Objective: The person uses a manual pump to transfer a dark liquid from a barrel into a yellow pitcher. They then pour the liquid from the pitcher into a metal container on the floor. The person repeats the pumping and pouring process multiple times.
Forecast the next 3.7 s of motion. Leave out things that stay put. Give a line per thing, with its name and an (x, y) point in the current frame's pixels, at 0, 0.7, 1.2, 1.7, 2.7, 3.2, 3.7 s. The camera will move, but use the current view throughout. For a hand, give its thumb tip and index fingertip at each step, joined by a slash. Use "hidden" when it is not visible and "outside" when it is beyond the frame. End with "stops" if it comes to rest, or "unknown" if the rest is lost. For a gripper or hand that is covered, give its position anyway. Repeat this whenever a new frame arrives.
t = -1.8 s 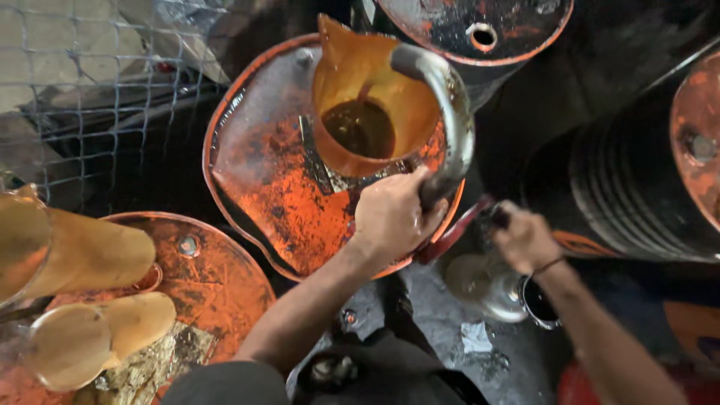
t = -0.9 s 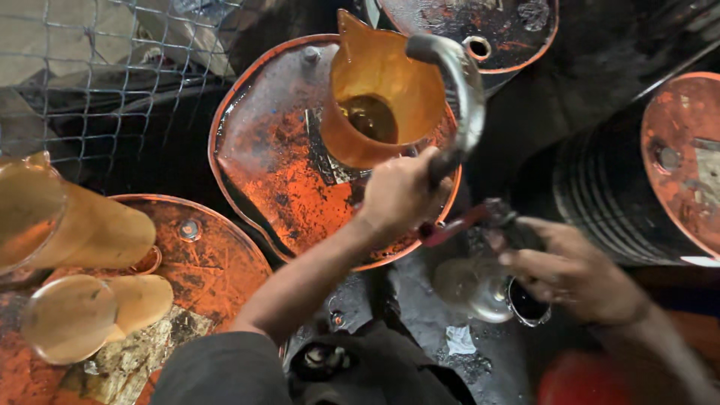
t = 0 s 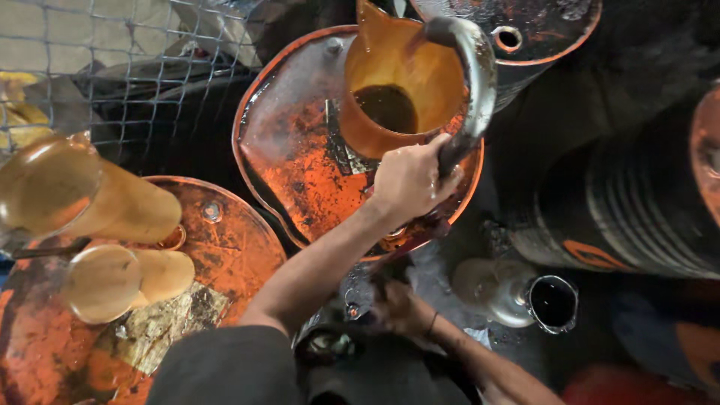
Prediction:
red pump crank with black grip: (399, 254) (513, 208) (404, 261) (460, 250) (412, 250) (476, 232) (477, 216)
left hand: (460, 170)/(450, 141) (466, 188)/(452, 173) (466, 176)/(455, 154) (469, 177)/(459, 161) (464, 173)/(453, 150) (460, 175)/(448, 154) (459, 187)/(447, 160)
right hand: (371, 306)/(376, 296) (546, 233)/(547, 227) (393, 287)/(397, 286) (474, 305)/(478, 299) (400, 284)/(401, 276) (484, 281)/(475, 276) (505, 224)/(500, 212)

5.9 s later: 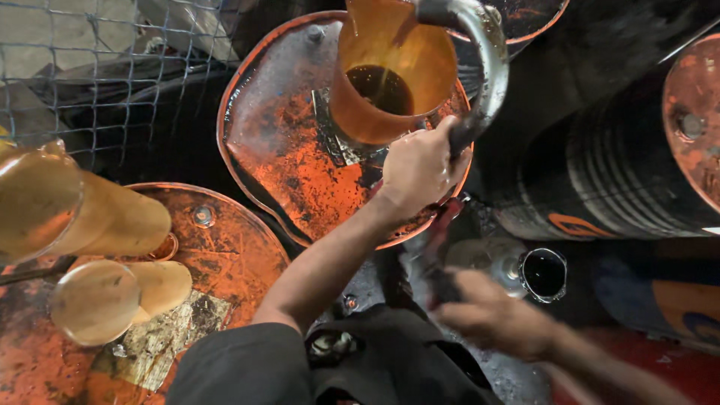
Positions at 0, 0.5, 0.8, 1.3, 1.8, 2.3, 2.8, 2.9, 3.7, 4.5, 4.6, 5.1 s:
red pump crank with black grip: (436, 245) (498, 186) (449, 216) (420, 243) (506, 182) (407, 239) (422, 241) (477, 202) (407, 240) (500, 189) (506, 186) (410, 245)
left hand: (469, 150)/(454, 126) (469, 165)/(453, 149) (462, 158)/(446, 136) (463, 141)/(447, 123) (468, 163)/(451, 149) (458, 157)/(445, 132) (461, 150)/(448, 127) (461, 155)/(449, 131) (457, 162)/(446, 134) (465, 159)/(448, 140) (467, 166)/(449, 152) (461, 162)/(447, 142)
right hand: (447, 315)/(435, 306) (538, 192)/(529, 183) (448, 224)/(447, 216) (418, 319)/(421, 314) (548, 200)/(544, 195) (396, 268)/(400, 270) (437, 310)/(432, 303) (497, 247)/(493, 236) (395, 265)/(396, 265) (535, 232)/(524, 220) (542, 217)/(540, 212) (400, 269)/(401, 265)

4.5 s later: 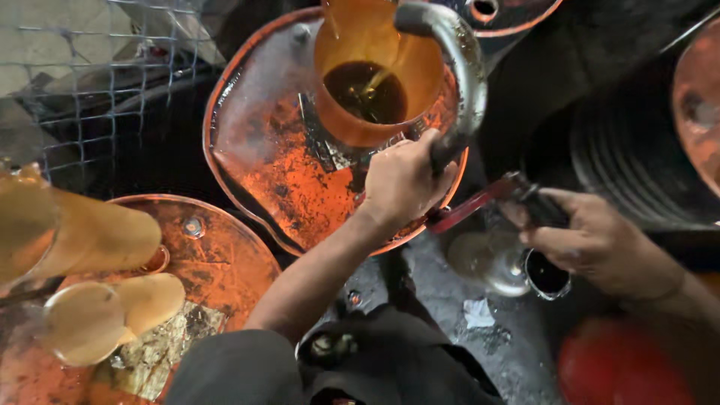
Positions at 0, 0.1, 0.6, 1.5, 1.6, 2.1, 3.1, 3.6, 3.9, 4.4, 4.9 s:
red pump crank with black grip: (493, 194) (500, 189) (406, 245) (500, 201) (510, 198) (419, 244) (505, 194) (437, 222) (405, 234) (486, 193) (445, 213)
left hand: (455, 163)/(437, 143) (457, 171)/(438, 157) (450, 167)/(435, 146) (461, 168)/(443, 152) (459, 172)/(442, 163) (456, 169)/(440, 148) (458, 171)/(440, 157) (454, 164)/(437, 139) (451, 149)/(436, 124) (453, 164)/(437, 147) (449, 171)/(435, 152)
right hand: (530, 239)/(518, 225) (538, 221)/(535, 217) (397, 270)/(398, 265) (531, 248)/(531, 236) (547, 226)/(540, 212) (406, 265)/(409, 265) (546, 224)/(537, 216) (441, 221)/(433, 214) (383, 294)/(387, 287) (518, 230)/(513, 222) (452, 219)/(452, 213)

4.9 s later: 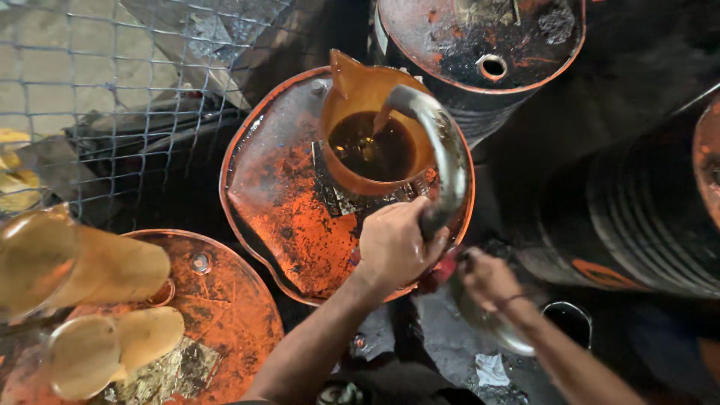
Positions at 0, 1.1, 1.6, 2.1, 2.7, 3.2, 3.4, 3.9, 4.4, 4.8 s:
red pump crank with black grip: (450, 263) (489, 231) (404, 284) (453, 288) (488, 247) (395, 296) (397, 311) (503, 249) (410, 288) (401, 309)
left hand: (446, 230)/(433, 211) (447, 226)/(432, 205) (444, 207)/(432, 187) (454, 206)/(438, 190) (452, 238)/(437, 222) (442, 210)/(426, 188) (449, 208)/(433, 185) (455, 232)/(437, 217) (448, 221)/(433, 196) (452, 207)/(437, 187)
right hand: (457, 270)/(458, 264) (520, 233)/(532, 219) (400, 310)/(403, 309) (474, 345)/(470, 335) (514, 252)/(511, 247) (379, 346)/(386, 339) (398, 389)/(394, 374) (547, 274)/(545, 261) (404, 312)/(409, 305) (385, 384)/(396, 379)

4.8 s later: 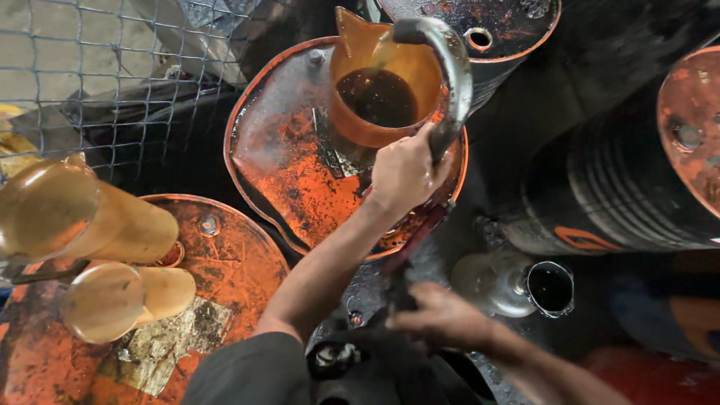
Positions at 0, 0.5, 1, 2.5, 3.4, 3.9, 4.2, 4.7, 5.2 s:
red pump crank with black grip: (405, 254) (496, 192) (412, 244) (406, 246) (490, 203) (390, 252) (399, 260) (493, 187) (405, 255)
left hand: (450, 153)/(436, 136) (456, 171)/(441, 160) (446, 162)/(430, 150) (441, 160)/(426, 146) (455, 176)/(443, 161) (442, 164)/(430, 146) (448, 154)/(434, 125) (456, 168)/(442, 149) (445, 169)/(430, 146)
right hand: (394, 320)/(403, 319) (524, 198)/(526, 182) (403, 275)/(408, 275) (399, 264)/(401, 262) (522, 219)/(519, 205) (373, 294)/(376, 286) (400, 322)/(394, 311) (529, 204)/(527, 193) (394, 284)/(391, 276)

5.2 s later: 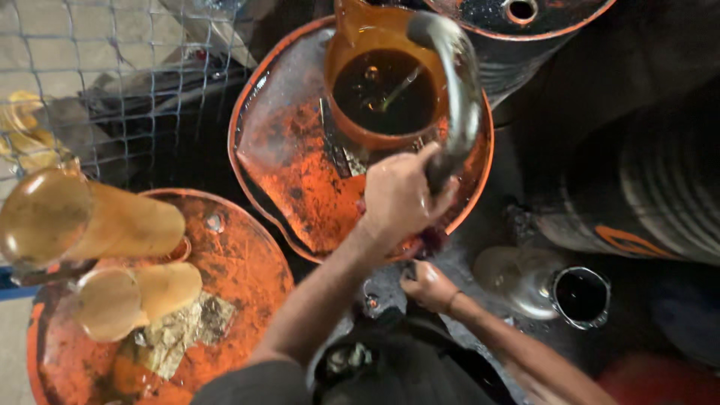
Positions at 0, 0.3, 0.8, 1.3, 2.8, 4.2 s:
red pump crank with black grip: (419, 254) (397, 267) (508, 204) (420, 238) (399, 257) (399, 258)
left hand: (455, 181)/(440, 153) (457, 168)/(442, 139) (459, 181)/(444, 167) (446, 173)/(433, 156) (453, 167)/(440, 134) (457, 162)/(439, 134)
right hand: (405, 284)/(402, 274) (382, 335)/(389, 333) (539, 228)/(549, 212) (418, 268)/(424, 265) (387, 304)/(393, 302) (388, 312)/(394, 305)

